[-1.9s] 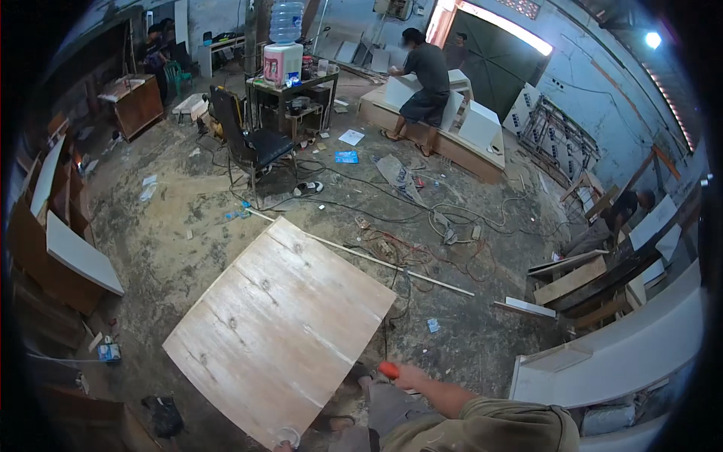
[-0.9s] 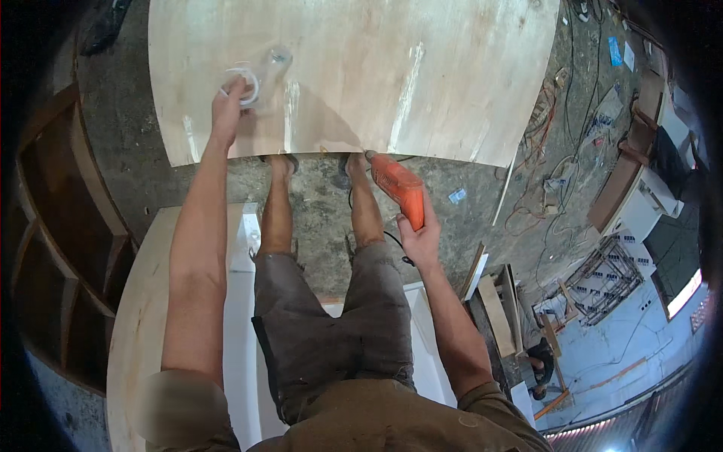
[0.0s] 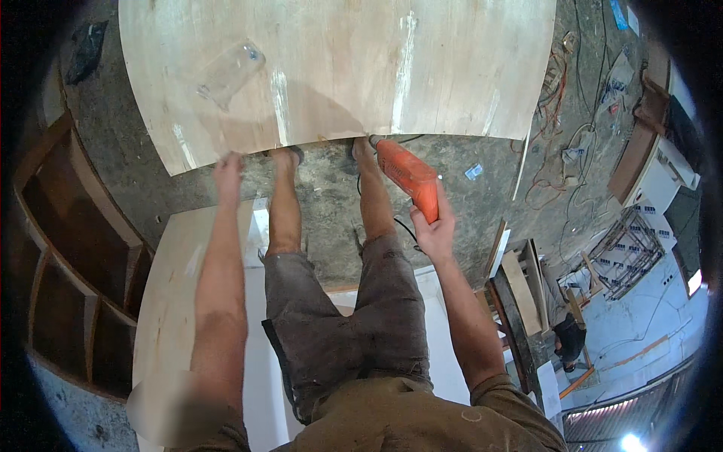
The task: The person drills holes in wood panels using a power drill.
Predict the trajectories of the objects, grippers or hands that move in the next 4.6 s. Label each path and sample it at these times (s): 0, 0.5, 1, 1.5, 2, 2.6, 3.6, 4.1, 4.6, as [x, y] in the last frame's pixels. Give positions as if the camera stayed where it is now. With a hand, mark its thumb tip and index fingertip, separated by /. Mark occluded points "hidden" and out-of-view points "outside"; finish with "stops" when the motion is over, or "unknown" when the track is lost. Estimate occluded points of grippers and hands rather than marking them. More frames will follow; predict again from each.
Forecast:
orange power drill: [408, 174] [416, 174] [405, 181] [404, 183] [400, 184] [399, 183] [381, 179] stops
left hand: [237, 149]/[237, 148] [370, 142]/[374, 140] [367, 144]/[367, 134] [365, 141]/[372, 134] [363, 144]/[371, 135] [364, 139]/[374, 136] [360, 129]/[370, 131] [369, 133]/[372, 141] [361, 139]/[364, 144]
right hand: [418, 204]/[436, 174] [422, 203]/[442, 179] [416, 214]/[433, 181] [415, 214]/[430, 183] [410, 220]/[424, 185] [408, 220]/[424, 186] [382, 207]/[402, 171] [383, 217]/[403, 175] [390, 218]/[406, 180]

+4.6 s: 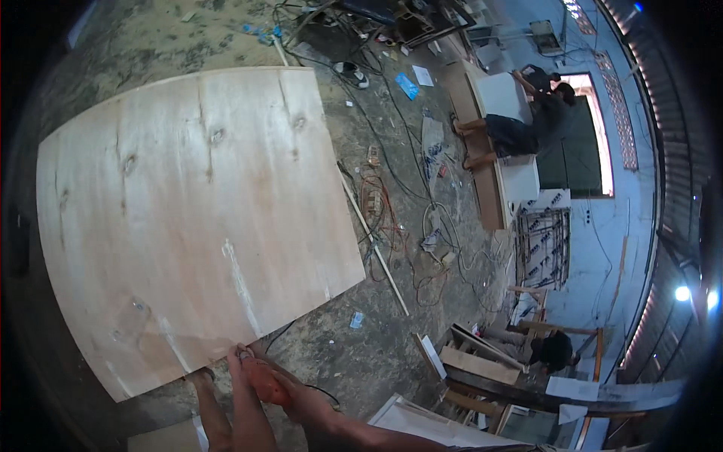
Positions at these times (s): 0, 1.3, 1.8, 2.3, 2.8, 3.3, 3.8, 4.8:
orange power drill: [263, 379] [410, 427] [484, 352] [490, 261] [484, 175] [434, 65] [393, 36] [345, 47]
left hand: [245, 346]/[249, 349] [318, 389]/[322, 397] [330, 335]/[330, 335] [441, 173]/[443, 177] [391, 190]/[385, 181] [428, 206]/[419, 202] [384, 139]/[381, 138] [312, 77]/[311, 73]
right hand: [283, 399]/[278, 368] [410, 431]/[409, 425] [482, 364]/[485, 350] [502, 255]/[497, 245] [479, 181]/[473, 176] [440, 71]/[429, 61] [407, 37]/[387, 24] [364, 43]/[339, 35]

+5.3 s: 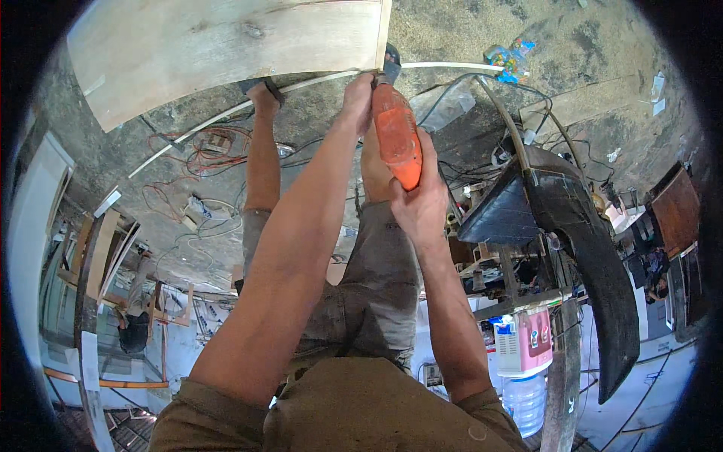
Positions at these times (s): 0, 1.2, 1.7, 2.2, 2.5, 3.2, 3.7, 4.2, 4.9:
orange power drill: [396, 133] [397, 122] [398, 124] [393, 134] [352, 152] [294, 120] [251, 127] [271, 121] [281, 116]
left hand: [373, 73]/[384, 76] [374, 66]/[383, 70] [380, 60]/[389, 72] [380, 68]/[383, 69] [312, 77]/[320, 81] [277, 79]/[295, 85] [279, 74]/[292, 79] [282, 80]/[293, 79] [283, 76]/[299, 82]
right hand: [402, 178]/[425, 128] [400, 159]/[424, 115] [400, 166]/[425, 118] [397, 178]/[424, 130] [368, 197]/[386, 141] [312, 155]/[314, 103] [285, 161]/[255, 104] [285, 157]/[282, 103] [294, 153]/[300, 100]

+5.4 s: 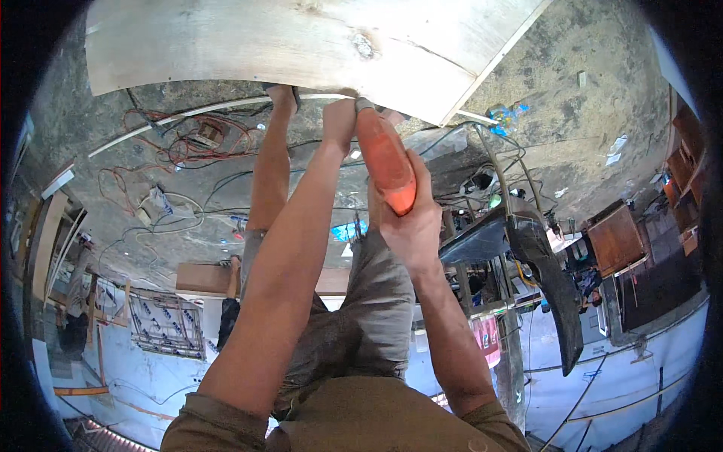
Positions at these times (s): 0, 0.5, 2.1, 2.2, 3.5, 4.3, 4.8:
orange power drill: [385, 158] [378, 163] [432, 398] [430, 398] [378, 408] [189, 322] [228, 174]
left hand: [357, 101]/[365, 108] [353, 89]/[364, 94] [195, 193]/[203, 189] [215, 209]/[221, 203] [80, 169]/[85, 172] [172, 175]/[210, 189] [246, 95]/[256, 106]
right hand: [391, 193]/[412, 152] [375, 193]/[408, 155] [426, 394]/[430, 399] [424, 396]/[429, 401] [374, 405]/[375, 409] [208, 344]/[225, 324] [225, 212]/[260, 173]

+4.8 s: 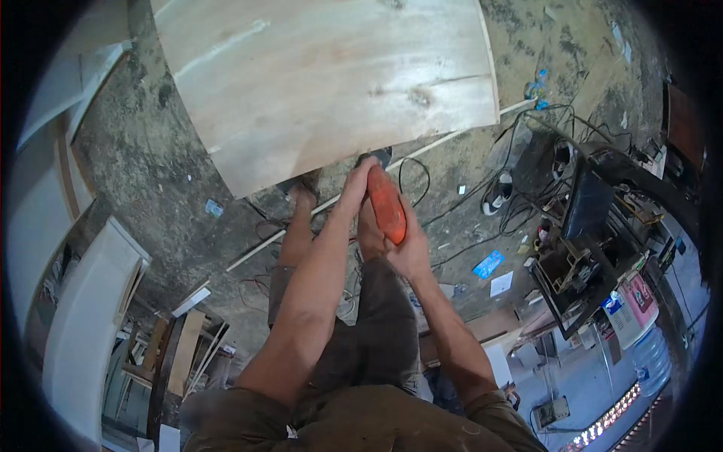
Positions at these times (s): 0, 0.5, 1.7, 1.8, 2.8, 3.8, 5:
orange power drill: [385, 203] [388, 196] [381, 183] [383, 185] [383, 200] [427, 336] [605, 176]
left hand: [372, 156]/[380, 164] [372, 151]/[379, 162] [360, 143]/[378, 156] [358, 141]/[374, 154] [372, 149]/[374, 157] [235, 146]/[256, 123] [590, 22]/[585, 26]
right hand: [390, 233]/[407, 193] [395, 227]/[406, 190] [382, 208]/[401, 175] [382, 210]/[403, 177] [385, 232]/[410, 196] [423, 331]/[426, 323] [598, 175]/[597, 167]

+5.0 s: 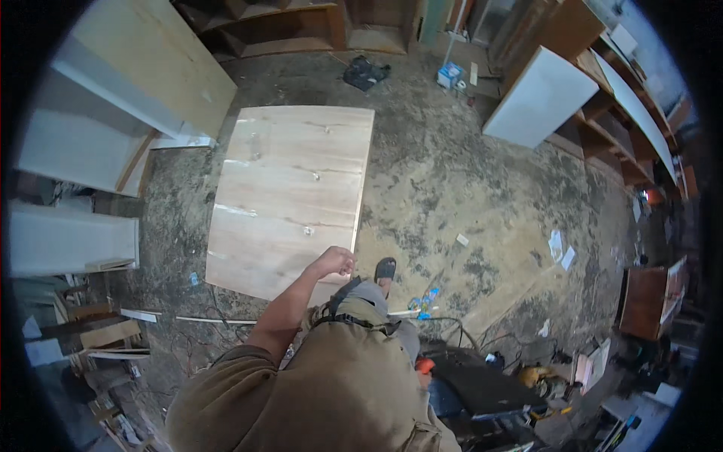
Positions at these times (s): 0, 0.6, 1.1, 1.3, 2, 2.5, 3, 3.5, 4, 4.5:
orange power drill: [424, 366] [484, 210] [445, 92] [416, 68] [377, 57] [345, 28] [322, 31] [315, 36] [371, 72] [375, 107]
left hand: [347, 257]/[352, 259] [331, 240]/[336, 239] [390, 218]/[392, 214] [383, 204]/[383, 205] [477, 146]/[477, 150] [475, 183]/[471, 179] [507, 159]/[501, 157] [491, 125]/[489, 123] [407, 121]/[405, 118] [376, 139]/[375, 135]
right hand: [413, 364]/[418, 359] [483, 216]/[485, 213] [449, 97]/[448, 92] [421, 72]/[418, 66] [383, 52]/[376, 53] [347, 30]/[341, 33] [322, 27]/[318, 31] [317, 33]/[310, 38] [375, 62]/[359, 69] [382, 96]/[366, 102]

